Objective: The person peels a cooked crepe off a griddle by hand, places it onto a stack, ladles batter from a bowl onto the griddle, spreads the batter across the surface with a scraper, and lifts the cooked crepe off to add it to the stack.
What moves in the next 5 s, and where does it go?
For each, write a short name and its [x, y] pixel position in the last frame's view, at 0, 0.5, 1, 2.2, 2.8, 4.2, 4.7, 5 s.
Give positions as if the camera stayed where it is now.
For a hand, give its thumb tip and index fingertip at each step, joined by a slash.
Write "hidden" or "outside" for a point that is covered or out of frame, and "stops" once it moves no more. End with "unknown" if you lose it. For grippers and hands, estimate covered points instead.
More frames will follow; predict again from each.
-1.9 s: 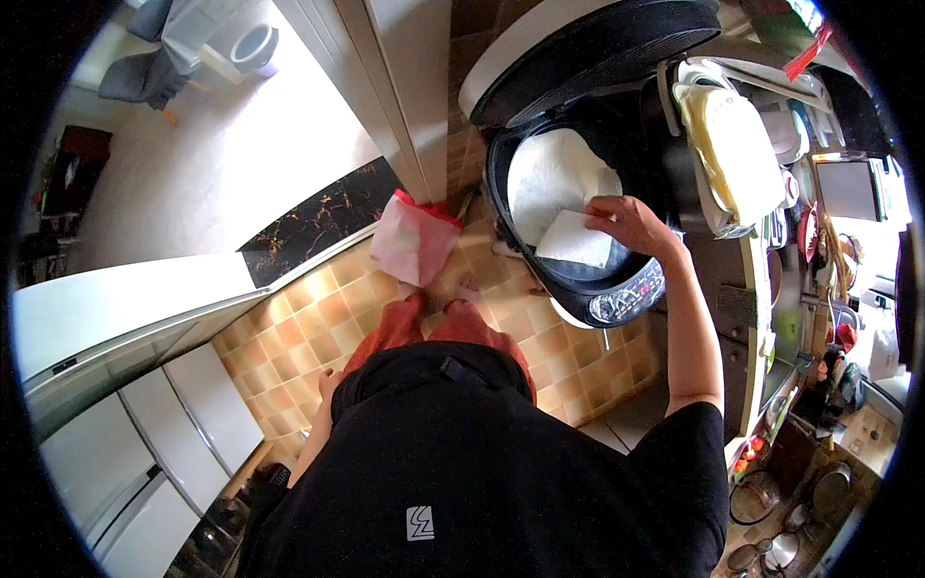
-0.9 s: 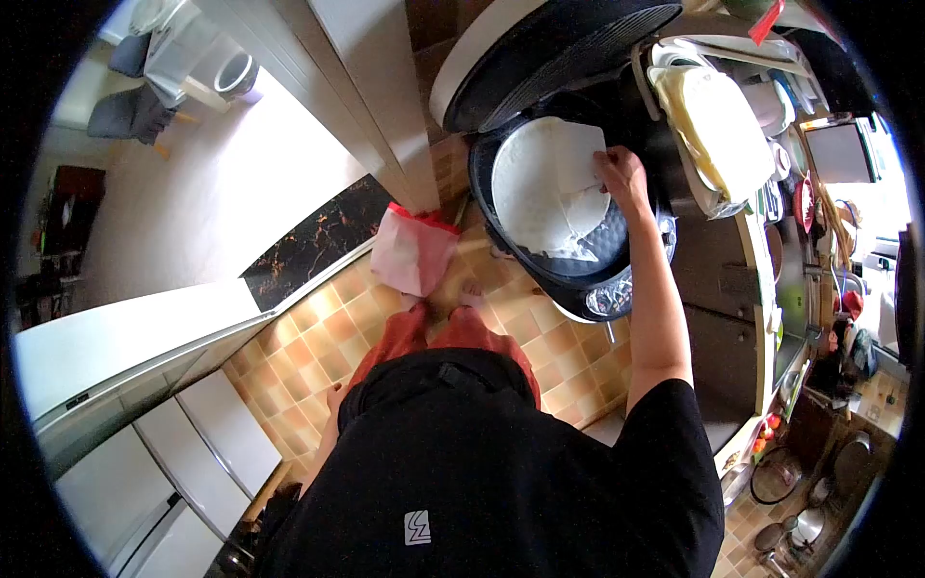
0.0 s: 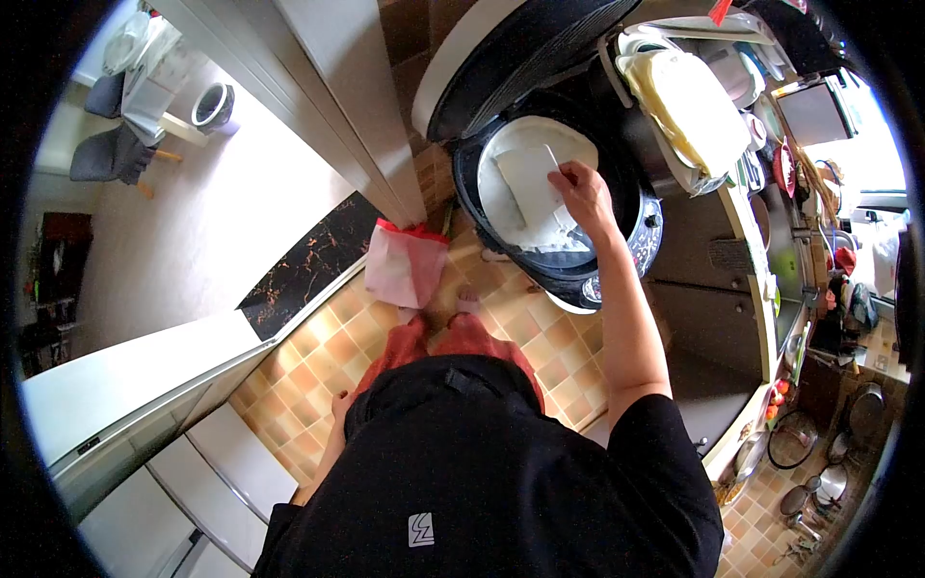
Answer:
white plastic scraper: [530, 182] [570, 151] [617, 207] [533, 210] [524, 169] [641, 209] [597, 226] [578, 174]
left hand: [354, 388]/[346, 390] [355, 391]/[350, 394] [350, 377]/[346, 378] [352, 383]/[345, 383] [356, 394]/[351, 398] [329, 343]/[328, 344] [336, 350]/[333, 352] [356, 366]/[349, 366]
right hand: [553, 176]/[559, 175] [589, 150]/[594, 157] [634, 208]/[632, 220] [557, 203]/[561, 200] [541, 160]/[545, 155] [654, 225]/[652, 231] [618, 235]/[620, 235] [603, 197]/[600, 187]

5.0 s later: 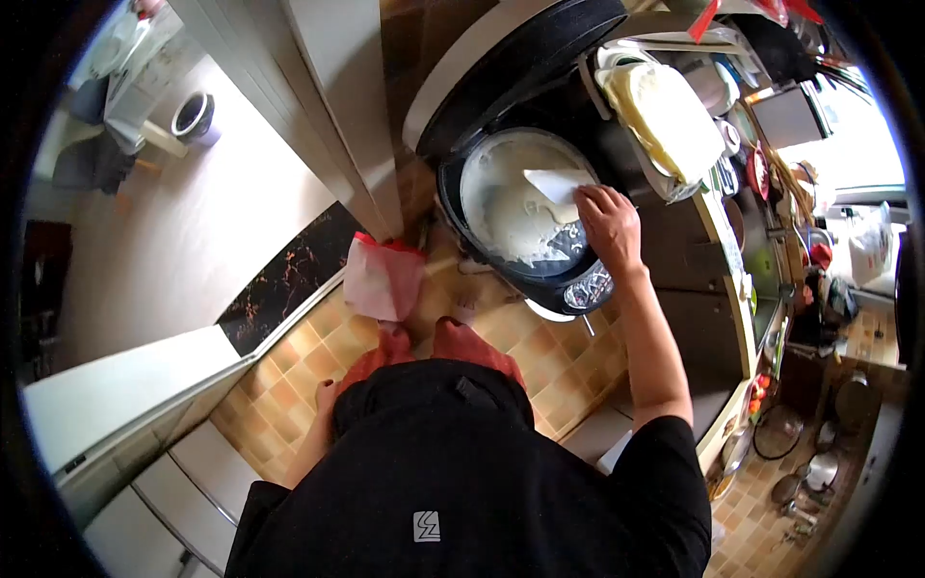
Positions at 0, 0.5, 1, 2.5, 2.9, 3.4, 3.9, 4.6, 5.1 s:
white plastic scraper: [559, 185] [508, 166] [542, 163] [567, 179] [562, 180] [559, 227] [584, 175] [571, 191] [534, 244]
left hand: [339, 380]/[332, 380] [365, 411]/[355, 415] [359, 408]/[351, 411] [346, 379]/[340, 377] [342, 380]/[335, 380] [339, 367]/[336, 369] [347, 381]/[340, 380] [341, 376]/[335, 375] [329, 360]/[326, 359]
right hand: [583, 207]/[581, 197] [549, 176]/[536, 166] [579, 178]/[566, 167] [585, 205]/[586, 199] [586, 203]/[586, 197] [581, 220]/[586, 216] [603, 174]/[605, 169] [595, 213]/[591, 204] [543, 276]/[542, 270]

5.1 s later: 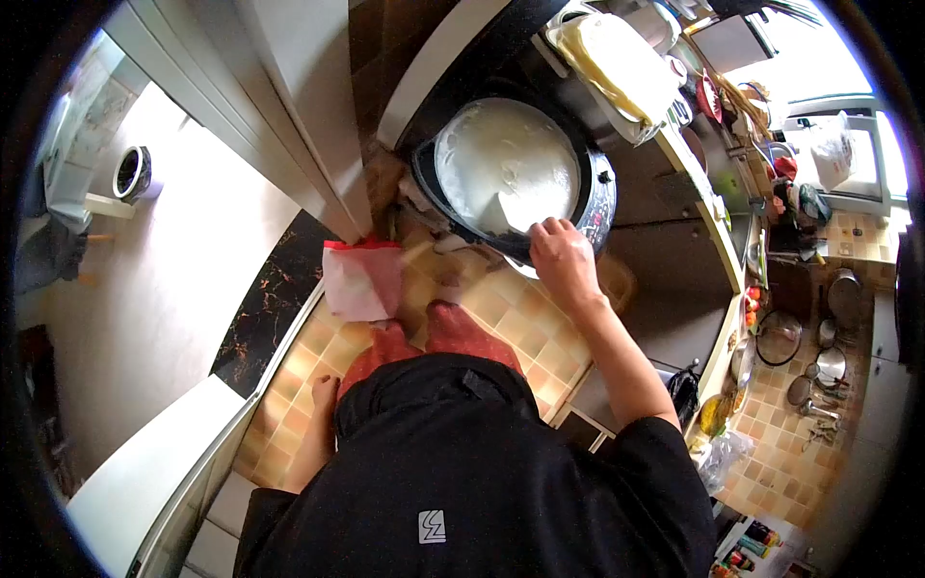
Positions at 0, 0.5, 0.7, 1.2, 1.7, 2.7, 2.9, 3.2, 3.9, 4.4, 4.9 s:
white plastic scraper: [523, 212] [528, 217] [525, 183] [502, 113] [472, 172] [569, 186] [566, 188] [531, 212] [548, 199] [501, 171] [530, 235]
left hand: [338, 377]/[334, 377] [337, 379]/[330, 378] [343, 381]/[335, 381] [365, 390]/[354, 393] [378, 396]/[370, 400] [401, 390]/[392, 394] [406, 398]/[399, 401] [414, 407]/[408, 412] [417, 408]/[411, 414] [420, 410]/[415, 414] [401, 405]/[394, 411]
right hand: [539, 243]/[537, 236] [546, 220]/[546, 216] [553, 205]/[553, 200] [514, 137]/[514, 129] [504, 190]/[490, 180] [568, 166]/[564, 161] [556, 170]/[554, 166] [521, 192]/[515, 190] [532, 181]/[525, 178] [521, 157]/[516, 152] [566, 246]/[552, 236]

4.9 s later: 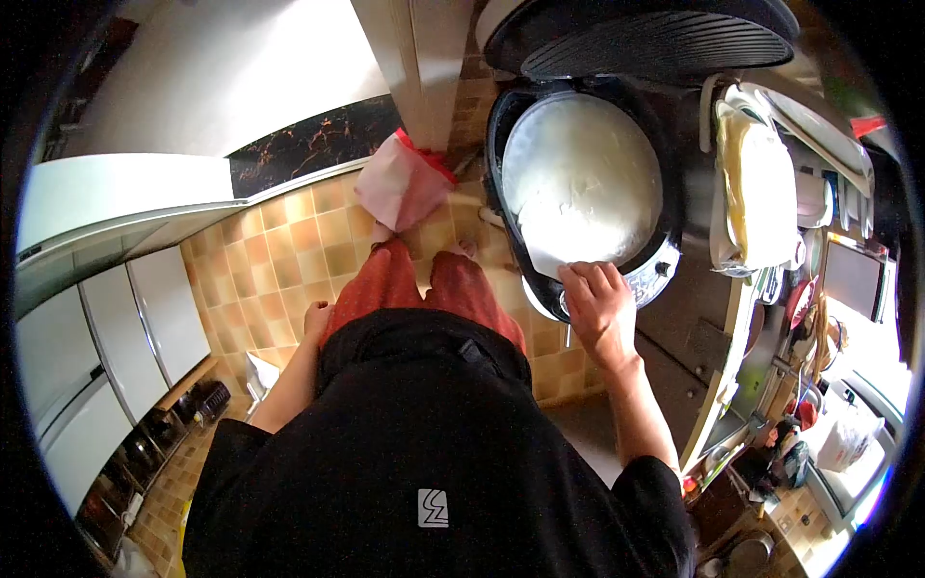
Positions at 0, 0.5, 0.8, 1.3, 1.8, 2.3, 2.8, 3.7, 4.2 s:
white plastic scraper: [551, 249] [620, 180] [617, 184] [544, 224] [612, 247] [537, 198] [570, 164] [573, 199] [639, 189]
left hand: [333, 303]/[325, 302] [333, 303]/[327, 302] [333, 302]/[326, 302] [326, 291]/[319, 290] [326, 299]/[319, 297] [328, 311]/[321, 310] [326, 308]/[319, 308] [336, 298]/[328, 297] [329, 275]/[323, 272]
right hand: [574, 289]/[569, 268] [625, 215]/[629, 210] [619, 206]/[624, 200] [547, 252]/[546, 238] [624, 222]/[624, 219] [548, 168]/[549, 161] [599, 166]/[598, 157] [609, 224]/[602, 212] [659, 225]/[659, 214]

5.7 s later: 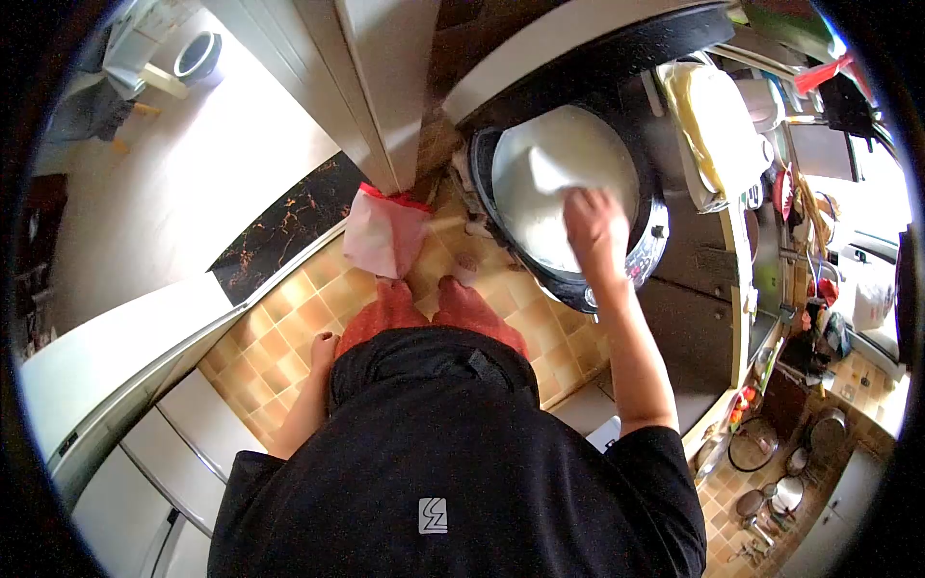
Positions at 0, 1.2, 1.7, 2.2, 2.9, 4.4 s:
white plastic scraper: [552, 172] [570, 202] [596, 184] [599, 159] [568, 188] [626, 167]
right hand: [575, 210]/[572, 200] [586, 242]/[584, 228] [610, 218]/[606, 207] [614, 193]/[613, 181] [582, 223]/[578, 212] [626, 196]/[630, 186]

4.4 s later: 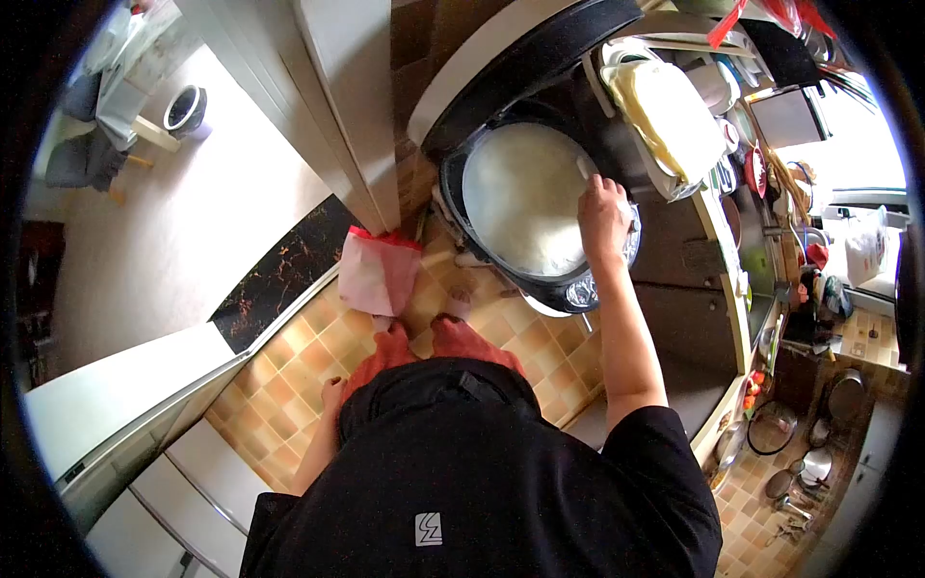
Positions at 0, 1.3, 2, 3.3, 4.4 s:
white plastic scraper: [585, 169] [578, 220] [549, 165] [531, 240] [534, 179]
left hand: [345, 378]/[338, 376] [344, 376]/[338, 375] [364, 408]/[365, 411] [349, 387]/[347, 387] [346, 379]/[345, 380]
right hand: [590, 195]/[592, 186] [589, 203]/[588, 195] [559, 149]/[556, 143] [554, 268]/[550, 255] [539, 213]/[540, 204]

